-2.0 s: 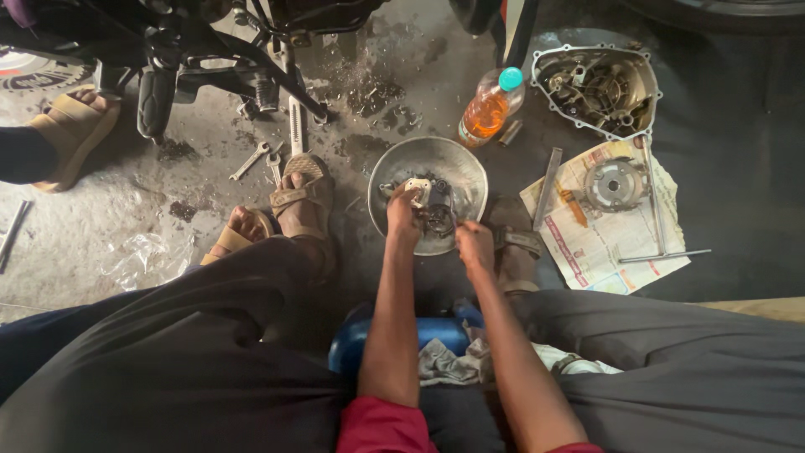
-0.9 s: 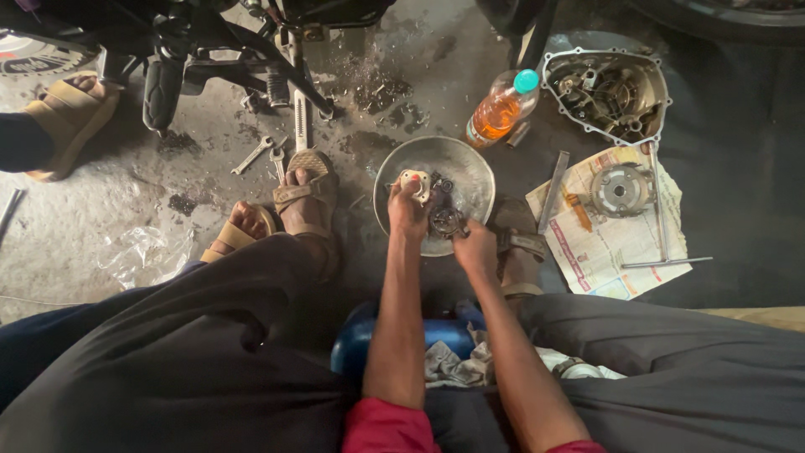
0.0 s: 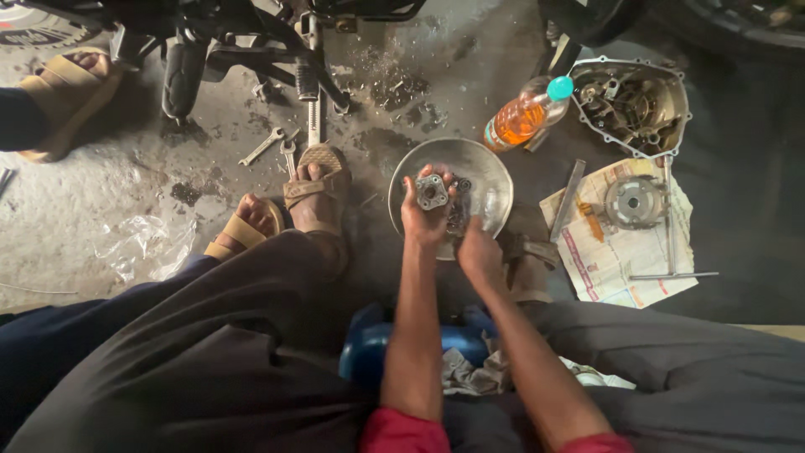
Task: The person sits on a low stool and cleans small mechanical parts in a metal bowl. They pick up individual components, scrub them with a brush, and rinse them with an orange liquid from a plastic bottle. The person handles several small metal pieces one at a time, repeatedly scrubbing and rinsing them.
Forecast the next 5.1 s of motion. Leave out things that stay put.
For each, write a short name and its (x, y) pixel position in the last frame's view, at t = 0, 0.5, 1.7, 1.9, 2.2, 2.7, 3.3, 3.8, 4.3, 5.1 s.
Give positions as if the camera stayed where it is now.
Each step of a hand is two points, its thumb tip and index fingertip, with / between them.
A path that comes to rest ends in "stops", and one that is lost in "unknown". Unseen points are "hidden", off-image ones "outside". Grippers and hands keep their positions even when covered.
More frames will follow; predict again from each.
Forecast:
square metal plate with center hole: (431, 193) (456, 198) (463, 209) (465, 205) (464, 205) (458, 208) (469, 216) (457, 210) stops
purple-headed toothbrush: (465, 211) (460, 221) (461, 211) (469, 207) (471, 207) (474, 214) (480, 213) (468, 231) (478, 220) (472, 226)
left hand: (404, 173)/(429, 163) (433, 184)/(458, 164) (443, 194)/(461, 168) (444, 193)/(464, 169) (446, 193)/(466, 168) (442, 188)/(467, 176) (451, 190)/(485, 188) (438, 190)/(451, 186) (441, 199)/(452, 197) (438, 200)/(452, 192)
right hand: (468, 233)/(474, 223) (455, 248)/(461, 218) (456, 237)/(460, 216) (459, 236)/(465, 214) (467, 234)/(469, 211) (475, 249)/(476, 220) (479, 245)/(479, 220) (461, 257)/(464, 233) (468, 246)/(471, 241) (464, 252)/(469, 229)

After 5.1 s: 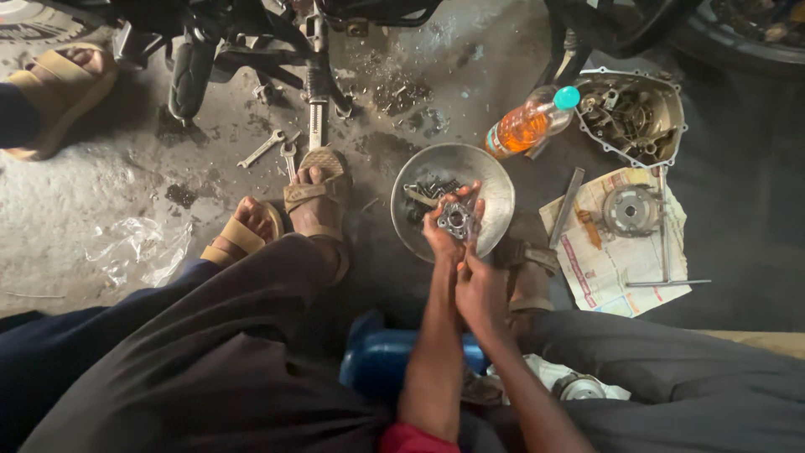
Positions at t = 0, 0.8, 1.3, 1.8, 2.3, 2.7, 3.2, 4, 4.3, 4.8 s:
square metal plate with center hole: (455, 219) (459, 217) (452, 219) (467, 208) (465, 209) (464, 212) (464, 213) (469, 220) (469, 216) (468, 212)
purple-headed toothbrush: (470, 234) (469, 221) (450, 238) (493, 215) (480, 217) (477, 218) (480, 218) (459, 240) (465, 226) (475, 208)
left hand: (436, 209)/(450, 200) (448, 202)/(469, 179) (436, 196)/(458, 187) (449, 186)/(457, 186) (445, 190)/(468, 180) (446, 192)/(467, 183) (445, 193)/(461, 187) (433, 197)/(471, 188) (437, 196)/(467, 178) (447, 193)/(464, 175)
right hand: (463, 260)/(467, 237) (463, 247)/(466, 224) (453, 268)/(451, 247) (489, 239)/(497, 211) (476, 247)/(484, 213) (474, 250)/(480, 216) (477, 250)/(482, 217) (459, 259)/(463, 230) (463, 248)/(467, 220) (471, 242)/(473, 216)

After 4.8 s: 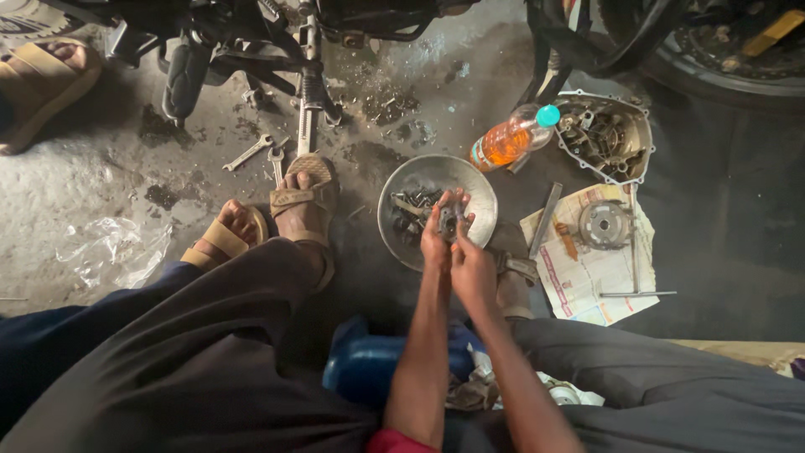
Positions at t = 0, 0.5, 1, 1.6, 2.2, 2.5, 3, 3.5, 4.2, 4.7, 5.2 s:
square metal plate with center hole: (450, 223) (445, 225) (437, 229) (421, 220) (421, 215) (416, 213) (441, 198) (453, 194) (457, 197) (460, 195) (465, 191)
purple-headed toothbrush: (459, 219) (443, 237) (436, 249) (457, 234) (464, 242) stops
plastic bottle of orange liquid with teal cap: (511, 140) (511, 140) (511, 140) (511, 140) (505, 142) (502, 144) (590, 173) (604, 190) (607, 194) (612, 198) (602, 199)
left hand: (431, 204)/(447, 187) (427, 201)/(443, 183) (409, 207)/(427, 190) (414, 210)/(410, 186) (423, 212)/(411, 199) (428, 214)/(407, 197) (437, 197)/(427, 183) (442, 191)/(440, 173) (446, 190)/(444, 179) (445, 188)/(443, 181) (453, 193)/(452, 176)
right hand: (454, 252)/(456, 227) (442, 264)/(442, 236) (441, 273)/(437, 250) (455, 239)/(456, 223) (541, 135)/(506, 124) (525, 128)/(491, 129) (560, 178)/(556, 161) (530, 212)/(569, 178) (529, 209)/(587, 174) (529, 208)/(582, 171) (521, 212)/(566, 175)

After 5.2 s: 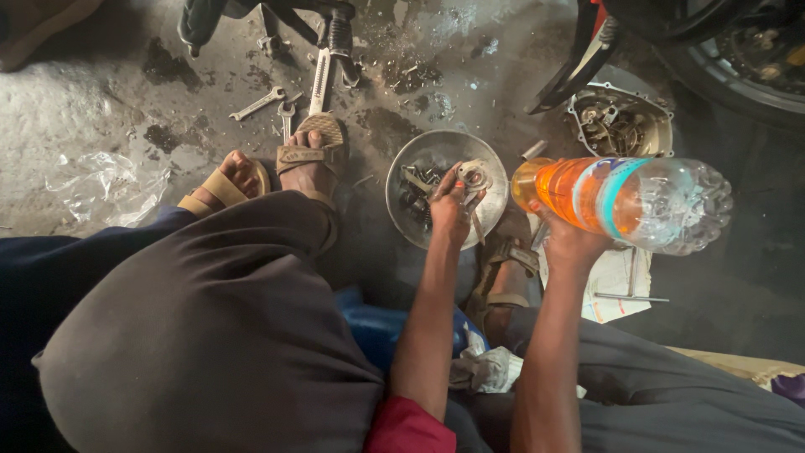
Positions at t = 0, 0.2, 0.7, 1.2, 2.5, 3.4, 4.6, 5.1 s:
square metal plate with center hole: (473, 177) (475, 179) (473, 175) (471, 170) (472, 171) (471, 195) (472, 185) (475, 185)
plastic bottle of orange liquid with teal cap: (619, 199) (613, 197) (623, 200) (620, 196) (629, 199) (633, 197) (639, 205) (643, 206)
right hand: (531, 203)/(582, 172) (526, 206)/(580, 173) (540, 203)/(606, 175) (537, 206)/(600, 177) (543, 206)/(607, 180) (542, 209)/(599, 179) (544, 206)/(609, 180) (545, 206)/(606, 177)

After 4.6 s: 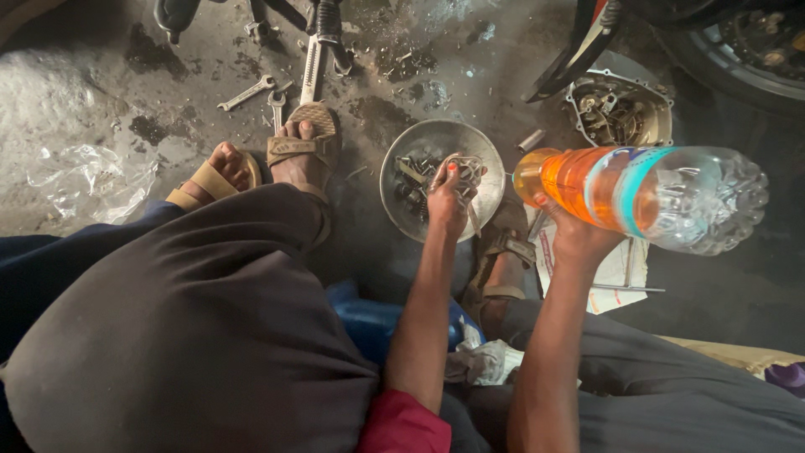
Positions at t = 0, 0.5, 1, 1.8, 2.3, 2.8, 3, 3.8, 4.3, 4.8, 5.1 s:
square metal plate with center hole: (467, 174) (470, 173) (478, 170) (474, 167) (472, 168) (443, 183) (436, 177) (430, 183) (433, 179) (456, 177) (522, 177)
plastic bottle of orange liquid with teal cap: (635, 193) (639, 193) (623, 188) (645, 186) (639, 175) (629, 187) (581, 177) (527, 116) (519, 105) stops
left hand: (456, 161)/(460, 150) (458, 162)/(463, 149) (475, 172)/(478, 149) (476, 175)/(469, 149) (473, 175)/(466, 148) (426, 157)/(440, 158) (428, 166)/(426, 162) (415, 180)/(414, 171) (419, 175)/(414, 167) (418, 168)/(411, 155) (404, 165)/(402, 158)
right hand: (540, 194)/(605, 167) (540, 194)/(602, 164) (534, 200)/(605, 170) (552, 190)/(632, 170) (545, 195)/(620, 165) (600, 187)/(603, 177) (606, 166)/(572, 161) (548, 108)/(511, 102) (525, 133)/(502, 137) (460, 185)/(467, 182) (528, 174)/(525, 180)

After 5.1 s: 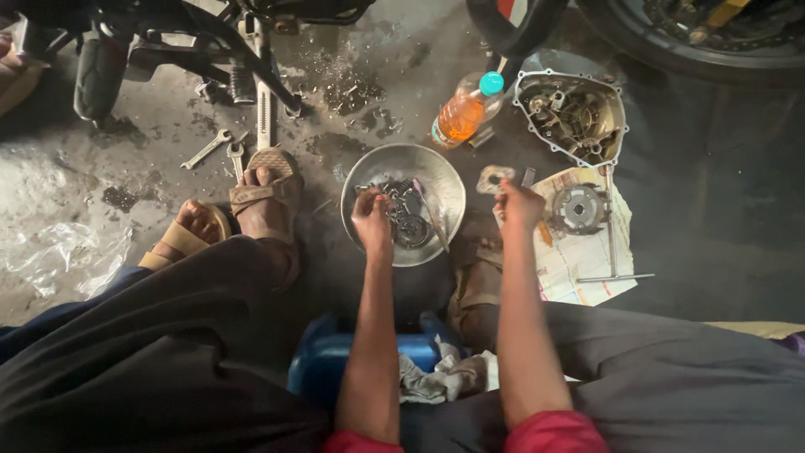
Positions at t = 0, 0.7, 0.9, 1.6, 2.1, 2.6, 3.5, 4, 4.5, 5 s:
square metal plate with center hole: (496, 180) (514, 155) stops
curved flat metal lever: (367, 197) (367, 197) (367, 197) (381, 196) (405, 182) (403, 181) (410, 183) stops
left hand: (380, 187)/(378, 180) (382, 204)/(376, 192) (383, 210)/(373, 196) (394, 214)/(384, 205) (389, 223)/(382, 211) (390, 220)/(381, 211) (409, 216)/(405, 216) (413, 220)/(408, 213) (426, 192)/(429, 185) (413, 180)/(413, 180)
right hand: (505, 175)/(504, 181) (441, 176)/(442, 171) (414, 199)/(416, 191) (420, 201)/(423, 189) (432, 200)/(436, 193) (410, 213)/(412, 207) (564, 160)/(571, 161) (517, 196)/(521, 193) (458, 191)/(459, 179) (498, 176)/(501, 168)

